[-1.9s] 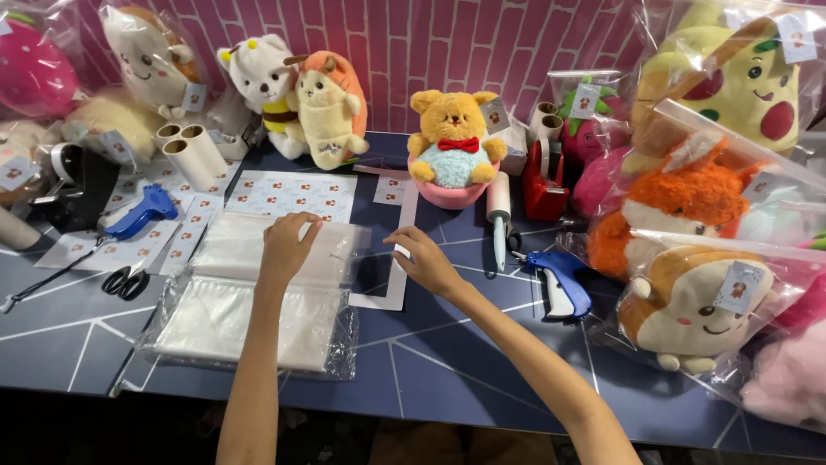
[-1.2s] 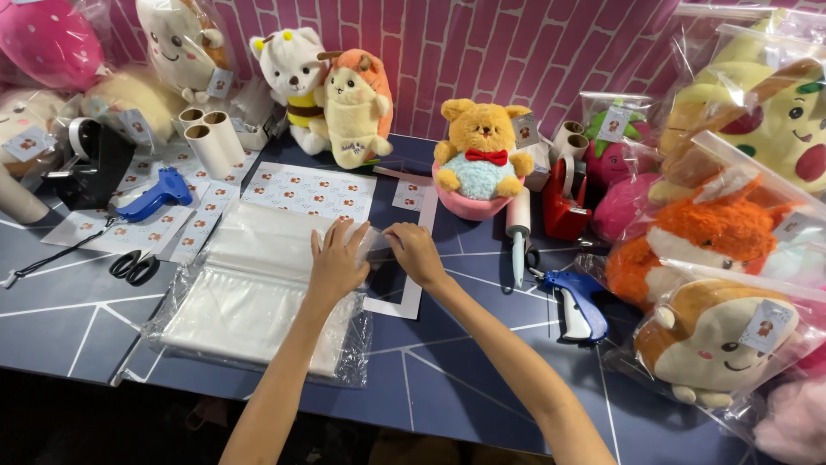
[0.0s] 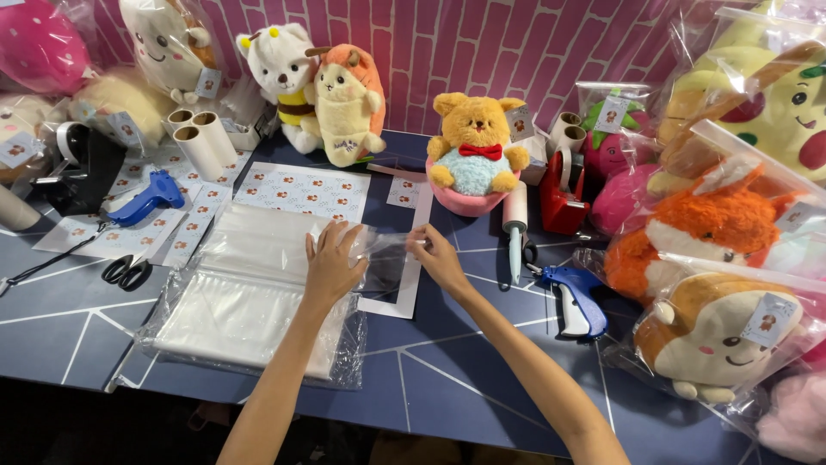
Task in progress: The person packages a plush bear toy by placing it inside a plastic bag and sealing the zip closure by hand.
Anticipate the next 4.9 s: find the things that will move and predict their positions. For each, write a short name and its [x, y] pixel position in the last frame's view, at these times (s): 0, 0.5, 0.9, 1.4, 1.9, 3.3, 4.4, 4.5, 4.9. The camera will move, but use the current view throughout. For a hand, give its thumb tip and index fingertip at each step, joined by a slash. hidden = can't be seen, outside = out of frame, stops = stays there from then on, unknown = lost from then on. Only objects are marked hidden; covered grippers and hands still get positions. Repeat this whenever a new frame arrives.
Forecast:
clear plastic zip bag: [306, 244] [305, 245] [321, 250] [329, 248] [348, 246] [466, 244] [583, 199] [582, 200] [578, 206]
left hand: [363, 260]/[363, 229] [354, 261]/[359, 226] [299, 225]/[293, 211] [286, 235]/[286, 238] [284, 233]/[285, 235] [287, 233]/[279, 222] [353, 253]/[357, 210] [349, 251]/[356, 211] [461, 285]/[456, 223]
right hand: [408, 244]/[409, 235] [424, 252]/[426, 220] [423, 249]/[420, 243] [438, 249]/[434, 242] [463, 250]/[460, 254] [644, 230]/[643, 228] [727, 178]/[732, 168] [717, 180]/[721, 172] [714, 174]/[710, 175]

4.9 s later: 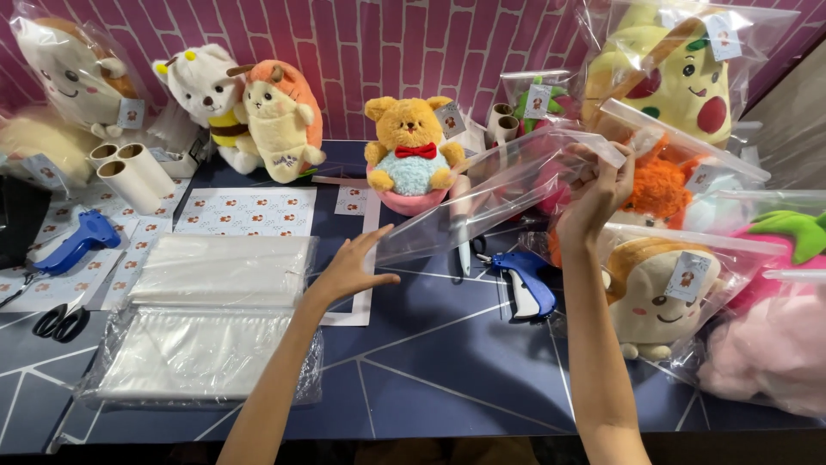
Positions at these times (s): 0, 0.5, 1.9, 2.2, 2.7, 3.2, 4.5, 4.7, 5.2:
clear plastic zip bag: [490, 194] [464, 216] [456, 256] [460, 252] [455, 268] [444, 283] [431, 279] [434, 280] [438, 280]
left hand: [404, 283]/[394, 224] [393, 301]/[385, 264] [468, 221]/[448, 153] [443, 193]/[457, 174] [454, 210]/[454, 185] [397, 161]/[396, 158] [389, 168]/[397, 168] [389, 167]/[396, 172] [400, 164]/[407, 169]
right hand: [609, 149]/[606, 149] [577, 153]/[577, 158] [559, 138]/[548, 165] [594, 134]/[577, 165] [545, 138]/[535, 163] [511, 155]/[506, 167] [511, 156]/[505, 165] [516, 156]/[510, 171] [521, 166]/[524, 174]

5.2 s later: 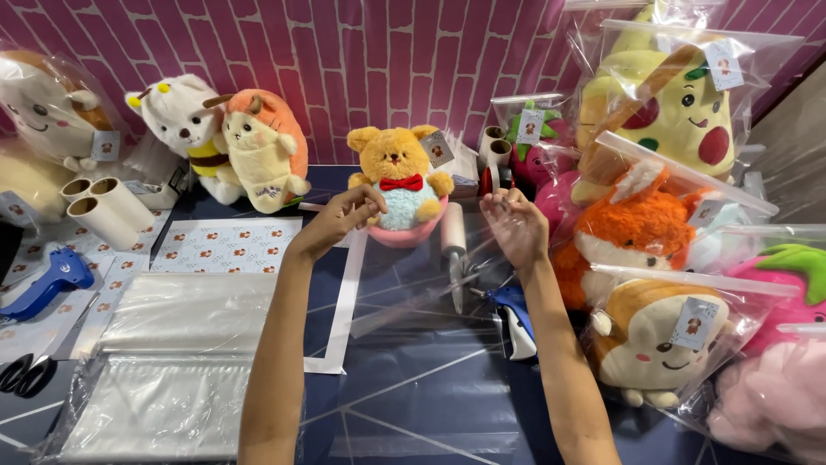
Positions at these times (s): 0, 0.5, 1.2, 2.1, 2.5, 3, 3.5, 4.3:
yellow plush bear in pink pot: [399, 185] [399, 185] [394, 181] [430, 118] [414, 146] [403, 169] [407, 181] [419, 207]
clear plastic zip bag: [423, 325] [421, 325] [406, 323] [397, 322] [401, 325] [406, 327] [405, 333] [409, 334]
left hand: [379, 205]/[386, 209] [380, 214]/[379, 221] [352, 213]/[353, 214] [366, 224]/[365, 225] [367, 213]/[370, 209] [365, 200]/[366, 198] [375, 197]/[377, 196] [382, 201]/[386, 201]
right hand: [511, 200]/[514, 208] [504, 203]/[502, 206] [440, 183]/[447, 170] [470, 146]/[472, 141] [466, 164]/[459, 163] [456, 176]/[447, 176] [444, 176]/[432, 177] [450, 213]/[450, 203]

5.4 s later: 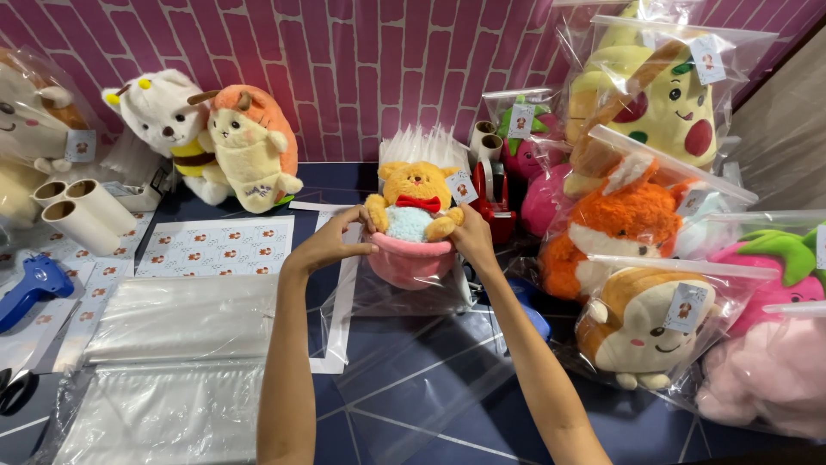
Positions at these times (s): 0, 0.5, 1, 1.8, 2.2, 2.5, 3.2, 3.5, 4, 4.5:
left hand: [380, 251]/[372, 232] [383, 262]/[376, 243] [395, 253]/[381, 254] [371, 221]/[365, 228] [362, 229]/[364, 227] [368, 223]/[373, 226] [353, 237]/[359, 228] [357, 236]/[364, 230] [362, 228]/[363, 224] [393, 225]/[386, 224]
right hand: [438, 222]/[450, 220] [439, 227]/[444, 217] [438, 231]/[445, 221] [420, 218]/[431, 225] [431, 219]/[438, 227] [435, 219]/[441, 226] [446, 217]/[449, 225] [445, 222]/[444, 224] [444, 213]/[443, 225] [450, 203]/[445, 226]

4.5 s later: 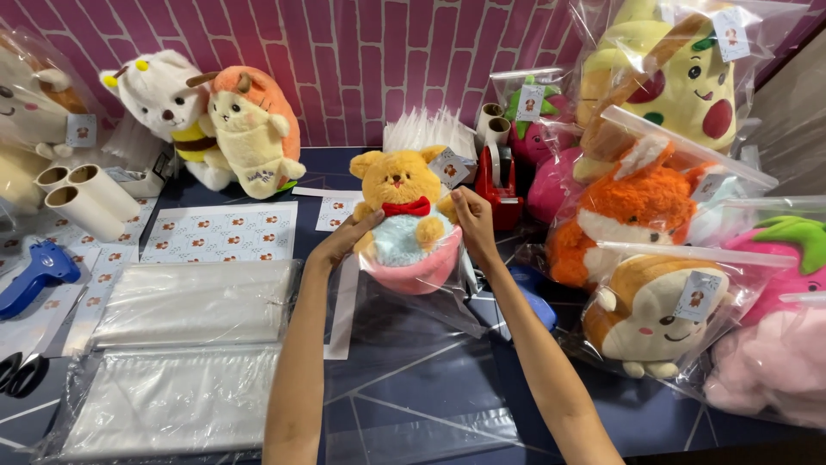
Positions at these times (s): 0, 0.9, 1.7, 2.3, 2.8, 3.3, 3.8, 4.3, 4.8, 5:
yellow plush bear in pink pot: [407, 221] [429, 268] [412, 240] [425, 247] [424, 245] [423, 253] [440, 216] [454, 199] [454, 208] [449, 223]
clear plastic zip bag: [416, 333] [434, 352] [426, 331] [430, 332] [429, 334] [413, 331] [393, 286] [372, 236] [376, 190] [393, 194]
left hand: [394, 211]/[388, 210] [423, 262]/[408, 238] [404, 233]/[388, 216] [377, 201]/[393, 215] [362, 182]/[381, 192] [381, 144]/[393, 167] [376, 161]/[372, 162] [422, 156]/[424, 142] [464, 182]/[452, 174] [453, 200]/[445, 198]
right hand: [454, 189]/[448, 213] [499, 181]/[484, 210] [488, 188]/[465, 153] [492, 168]/[453, 189] [438, 218]/[424, 191] [433, 228]/[419, 213] [454, 185]/[480, 161] [502, 177]/[508, 162] [501, 210]/[486, 213] [483, 239]/[476, 241]

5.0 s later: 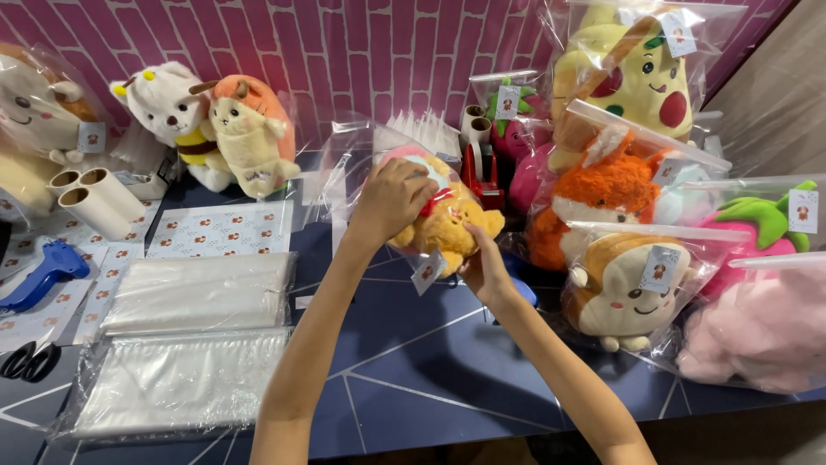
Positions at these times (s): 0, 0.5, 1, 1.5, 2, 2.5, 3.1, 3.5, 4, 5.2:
yellow plush bear in pink pot: [434, 211] [405, 228] [404, 226] [395, 224] [386, 227] [385, 230] [397, 232] [401, 250] [410, 257] [410, 254]
clear plastic zip bag: [381, 185] [375, 196] [382, 199] [383, 203] [376, 204] [373, 207] [377, 210] [370, 230] [375, 232] [378, 234]
left hand: [435, 189]/[428, 188] [390, 215]/[400, 210] [326, 240]/[328, 211] [385, 265]/[341, 225] [362, 257]/[327, 224] [357, 264]/[336, 218] [300, 225]/[321, 221] [300, 171]/[299, 161] [292, 172]/[289, 132] [334, 160]/[334, 163]
right hand: [465, 224]/[460, 229] [480, 231]/[467, 236] [438, 270]/[439, 226] [423, 266]/[431, 234] [415, 269]/[427, 242] [421, 251]/[425, 220] [431, 259]/[426, 220] [443, 270]/[430, 228] [449, 266]/[436, 229] [445, 270]/[438, 227]

